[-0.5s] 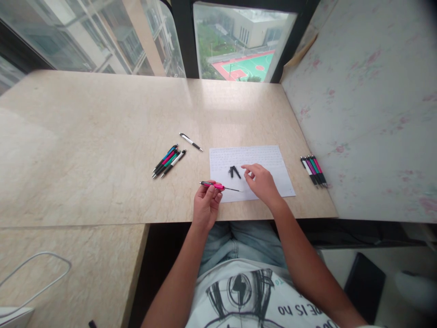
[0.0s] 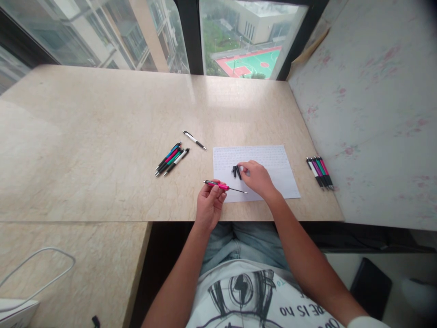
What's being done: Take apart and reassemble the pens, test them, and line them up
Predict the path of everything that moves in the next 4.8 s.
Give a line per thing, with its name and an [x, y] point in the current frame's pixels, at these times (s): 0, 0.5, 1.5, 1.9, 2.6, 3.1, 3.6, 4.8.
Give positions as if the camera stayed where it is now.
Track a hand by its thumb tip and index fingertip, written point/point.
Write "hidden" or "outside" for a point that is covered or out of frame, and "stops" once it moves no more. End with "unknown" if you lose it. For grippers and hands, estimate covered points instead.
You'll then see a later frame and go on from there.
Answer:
tiny pen spring: hidden [243, 168] [253, 190] [253, 191] [246, 189] hidden hidden hidden
black pen front barrel: [239, 172] [239, 172] [239, 172] [239, 172] [239, 172] [239, 172] [248, 173] [250, 193]
right hand: [244, 172]/[237, 167] [244, 169]/[241, 170] [257, 193]/[254, 193] [259, 193]/[254, 194] [248, 190]/[241, 186] [237, 182]/[237, 164] [254, 176]/[247, 170] [254, 193]/[248, 191]

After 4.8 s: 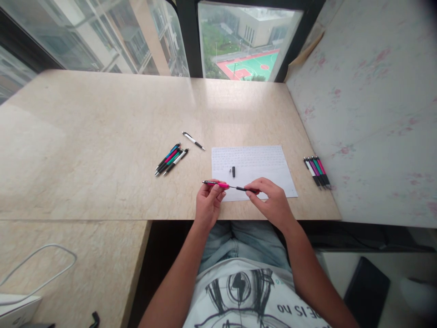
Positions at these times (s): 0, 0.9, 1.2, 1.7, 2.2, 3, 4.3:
black pen front barrel: [244, 190] [234, 187] stops
right hand: [250, 191]/[244, 190] [241, 188]/[237, 186] [239, 190]/[238, 183] [239, 190]/[240, 191] [240, 189]/[241, 196] [242, 189]/[242, 194] [234, 175]/[232, 167]

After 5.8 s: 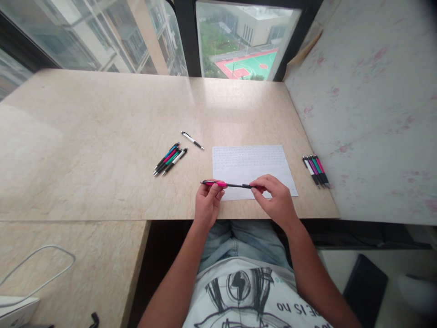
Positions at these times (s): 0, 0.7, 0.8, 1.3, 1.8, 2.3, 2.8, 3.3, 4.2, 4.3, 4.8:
black rubber pen grip: [249, 186] [237, 187] stops
right hand: [256, 189]/[251, 187] [242, 190]/[237, 188] [240, 189]/[236, 188] [224, 186]/[219, 182] [231, 184]/[230, 184] [251, 188]/[250, 185] [246, 187]/[244, 186] [246, 186]/[244, 190] [243, 189]/[243, 185] [244, 187]/[242, 189] [246, 185]/[243, 193]

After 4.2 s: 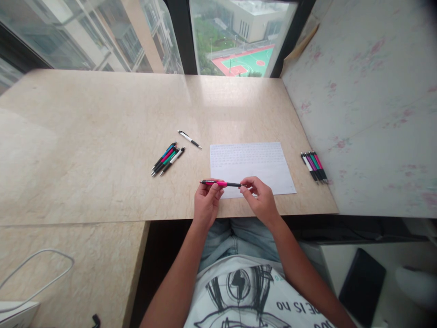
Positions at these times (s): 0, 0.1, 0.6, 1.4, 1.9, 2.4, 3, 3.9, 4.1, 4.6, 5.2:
pink pen: [218, 183] [218, 183] [219, 184] [224, 183] [240, 177] [259, 177] [258, 179] [260, 177] [260, 177] [263, 176] [275, 176]
black rubber pen grip: [233, 184] [233, 184] [234, 184] [239, 189] [242, 192] [250, 189] [249, 191] [251, 189] [251, 189] [253, 187] [265, 191]
silver pen tip: [241, 185] [241, 185] [242, 185] hidden hidden [245, 195] [244, 199] [246, 197] [246, 197] [247, 195] [262, 196]
left hand: [218, 184]/[216, 181] [218, 184]/[216, 181] [219, 184]/[217, 182] [228, 188]/[224, 184] [227, 187]/[229, 184] [224, 186]/[225, 185] stops
right hand: [242, 187]/[241, 184] [242, 185]/[241, 187] [244, 184]/[242, 191] [231, 187]/[225, 184] [240, 184]/[240, 167] [258, 179]/[271, 159] [255, 180]/[267, 161] [259, 179]/[272, 159] [260, 179]/[272, 161] [261, 178]/[277, 160] [266, 170]/[267, 177]

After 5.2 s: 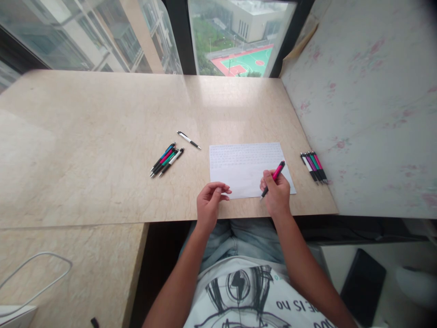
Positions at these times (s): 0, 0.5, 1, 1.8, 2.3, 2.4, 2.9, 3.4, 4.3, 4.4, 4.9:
pink pen: [274, 177] [257, 169] [239, 166] [236, 167] [237, 167] [237, 167] [241, 166] [250, 159] [265, 171] [266, 171] [252, 172]
black rubber pen grip: [265, 191] [242, 169] hidden hidden hidden hidden hidden [237, 155] [255, 183] [256, 183] [259, 183]
silver pen tip: [262, 197] [233, 170] hidden hidden hidden hidden [221, 164] [228, 153] [251, 189] [253, 188] hidden
left hand: [221, 188]/[224, 186] [229, 193]/[232, 184] [229, 195]/[231, 185] [229, 194]/[232, 185] [229, 194]/[230, 186] [229, 194]/[231, 186] [229, 195]/[230, 186] [228, 193]/[230, 186] [225, 191]/[228, 185] stops
right hand: [265, 171]/[267, 177] [255, 158]/[238, 166] [227, 161]/[231, 173] [227, 162]/[229, 173] [229, 162]/[232, 174] [228, 162]/[231, 174] [232, 160]/[234, 172] [241, 156]/[236, 155] [257, 175]/[275, 154] [257, 175]/[277, 153] [252, 179]/[251, 175]

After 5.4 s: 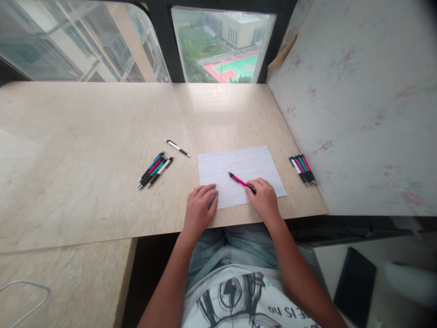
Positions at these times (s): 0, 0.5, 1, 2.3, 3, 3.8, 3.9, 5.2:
pink pen: [242, 182] [293, 170] stops
black rubber pen grip: [251, 189] [300, 178] [301, 176] [298, 180] stops
white pen with black grip: [161, 170] [161, 170] [161, 170] [161, 170] [164, 167] [198, 189] [202, 190] [209, 195]
left hand: [215, 198]/[220, 193] [216, 198]/[219, 193] [216, 198]/[219, 193] [213, 198]/[217, 192] [163, 179]/[162, 172] [200, 190]/[199, 183] [205, 191]/[203, 186] [215, 196]/[216, 195]
right hand: [247, 188]/[244, 186] [298, 175]/[296, 172] [299, 175]/[298, 172] [225, 191]/[222, 193] [231, 187]/[228, 189] [235, 184]/[229, 187] [237, 185]/[230, 188] [230, 191]/[231, 205]

